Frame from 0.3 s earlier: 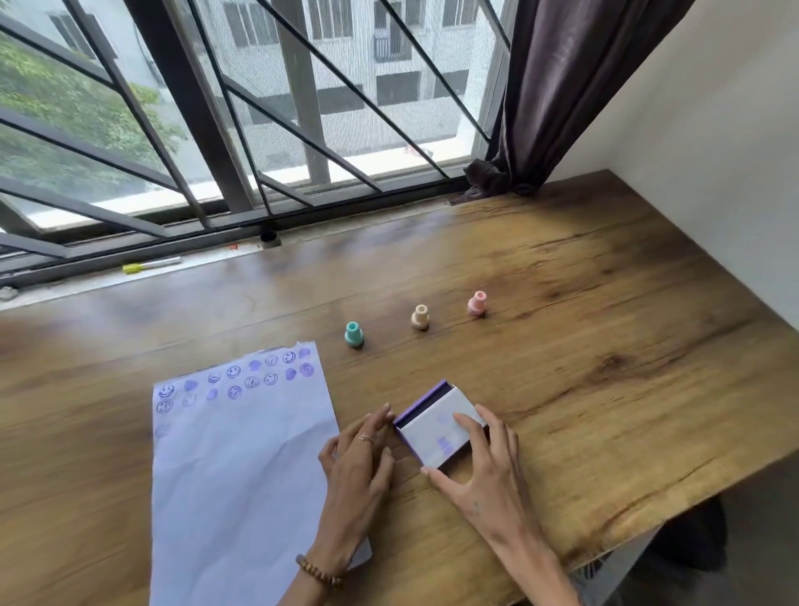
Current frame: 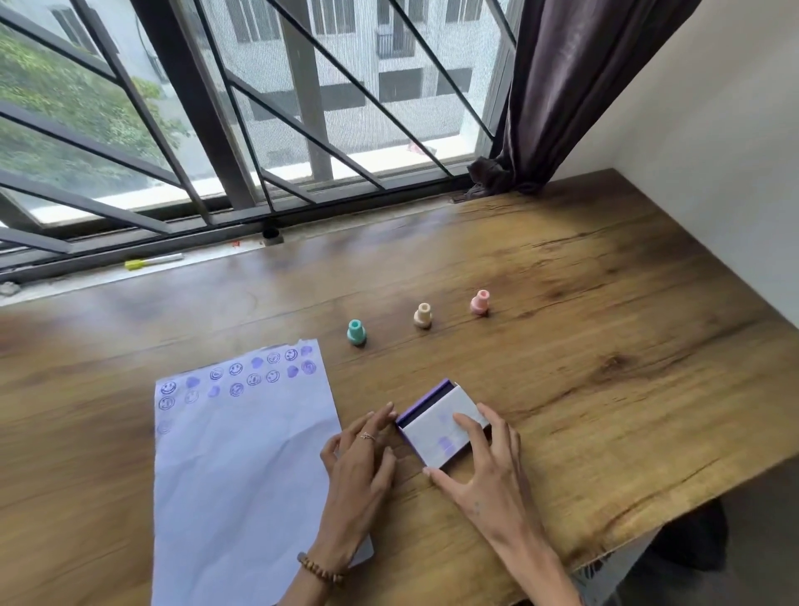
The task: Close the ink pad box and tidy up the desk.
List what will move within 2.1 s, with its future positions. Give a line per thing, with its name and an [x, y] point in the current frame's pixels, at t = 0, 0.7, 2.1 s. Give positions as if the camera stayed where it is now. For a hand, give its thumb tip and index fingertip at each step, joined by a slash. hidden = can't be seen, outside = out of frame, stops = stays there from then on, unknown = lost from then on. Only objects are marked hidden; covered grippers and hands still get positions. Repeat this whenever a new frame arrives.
white and purple ink pad box: [441, 425] [442, 423] [531, 333]
left hand: [387, 450]/[395, 400] [384, 448]/[395, 398] [507, 369]/[525, 342]
right hand: [425, 471]/[455, 416] [424, 469]/[454, 415] [536, 357]/[543, 340]

